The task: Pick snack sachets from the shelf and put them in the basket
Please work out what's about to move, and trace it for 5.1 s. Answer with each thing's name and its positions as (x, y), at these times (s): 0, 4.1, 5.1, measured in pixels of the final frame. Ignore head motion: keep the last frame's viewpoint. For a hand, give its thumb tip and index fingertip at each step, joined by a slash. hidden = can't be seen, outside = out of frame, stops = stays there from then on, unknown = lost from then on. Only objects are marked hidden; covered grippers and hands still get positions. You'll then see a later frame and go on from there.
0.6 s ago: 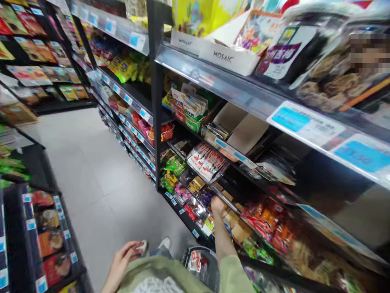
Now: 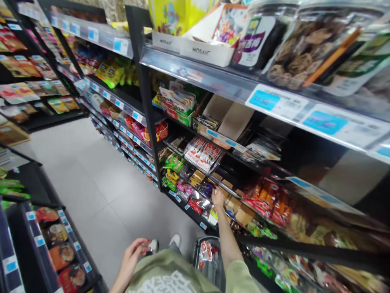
left hand: (146, 243)/(148, 242) (183, 290)/(185, 271) outside/(186, 275)
right hand: (214, 190)/(213, 188) (185, 292)/(184, 277) (198, 286)/(188, 288)

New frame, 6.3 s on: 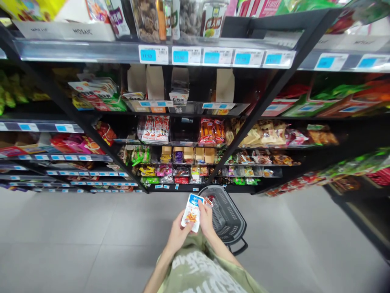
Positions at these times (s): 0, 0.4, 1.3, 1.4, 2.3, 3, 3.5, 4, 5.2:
blue and white snack sachet: (193, 212) (197, 216) (193, 212) (194, 212) (201, 210) (200, 210) (195, 208) (191, 208) (202, 210)
left hand: (194, 221)/(192, 210) (196, 228)/(199, 224) (193, 230)/(198, 225) (193, 230)/(198, 225) (196, 229)/(201, 227) (197, 228)/(199, 225) (192, 225)/(194, 226) (189, 224)/(191, 225) (202, 219)/(208, 238)
right hand: (198, 201)/(198, 212) (203, 203)/(201, 214) (197, 204)/(191, 205) (198, 204)/(192, 204) (202, 204)/(199, 204) (199, 205)/(197, 204) (193, 203)/(192, 203) (191, 203)/(189, 203) (212, 203)/(209, 206)

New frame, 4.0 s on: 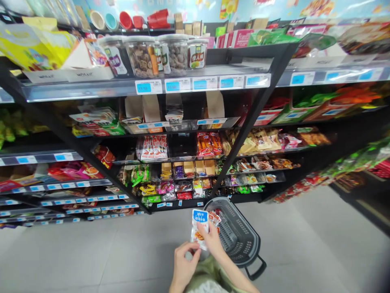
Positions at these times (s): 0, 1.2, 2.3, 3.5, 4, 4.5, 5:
blue and white snack sachet: (199, 229) (211, 230) (212, 229) (217, 223) (205, 226) (206, 226) (204, 229)
left hand: (199, 248)/(201, 249) (212, 240)/(222, 263) (212, 238)/(222, 264) (212, 239)/(215, 235) (198, 237)/(202, 248) (199, 234)/(200, 237) (200, 235)/(201, 242)
right hand: (198, 223)/(196, 223) (220, 221)/(217, 224) (221, 216)/(207, 217) (223, 215)/(213, 213) (210, 219)/(209, 225) (212, 218)/(209, 223) (209, 220)/(209, 230)

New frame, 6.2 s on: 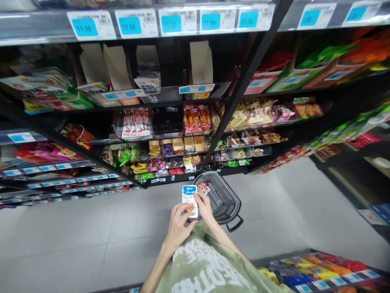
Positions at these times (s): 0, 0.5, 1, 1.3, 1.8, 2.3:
blue and white snack sachet: (190, 201) (187, 201) (187, 203) (191, 203) (184, 200) (179, 204)
left hand: (193, 219)/(195, 216) (186, 213)/(184, 209) (187, 213)/(182, 206) (190, 214)/(186, 206) (177, 208)/(176, 199) (170, 204)/(174, 203)
right hand: (194, 194)/(196, 202) (195, 197)/(199, 193) (194, 198)/(197, 193) (198, 198)/(201, 193) (192, 203)/(193, 192) (190, 204)/(188, 202)

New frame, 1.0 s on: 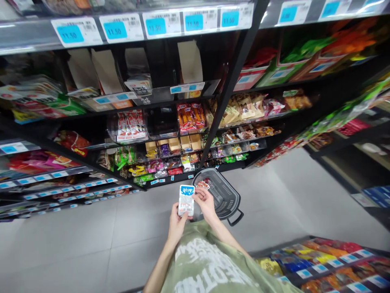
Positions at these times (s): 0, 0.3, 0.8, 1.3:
left hand: (187, 210)/(182, 204) (190, 211)/(186, 203) (177, 206)/(175, 198) (170, 203)/(174, 202)
right hand: (193, 195)/(195, 190) (197, 195)/(199, 189) (191, 200)/(192, 189) (189, 201)/(188, 200)

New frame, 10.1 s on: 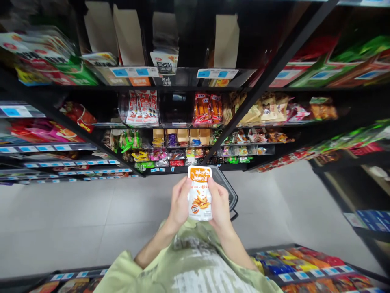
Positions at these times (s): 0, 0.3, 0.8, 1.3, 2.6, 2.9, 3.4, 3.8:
orange and white snack sachet: (200, 193) (199, 197) (200, 198) (206, 185) (207, 197) stops
left hand: (192, 179)/(198, 184) (191, 183)/(197, 188) (191, 186)/(193, 192) (204, 194)/(206, 181) (198, 193)/(207, 191) stops
right hand: (210, 178)/(201, 186) (208, 183)/(201, 194) (210, 185)/(204, 199) (218, 182)/(213, 183) (218, 178)/(218, 192) stops

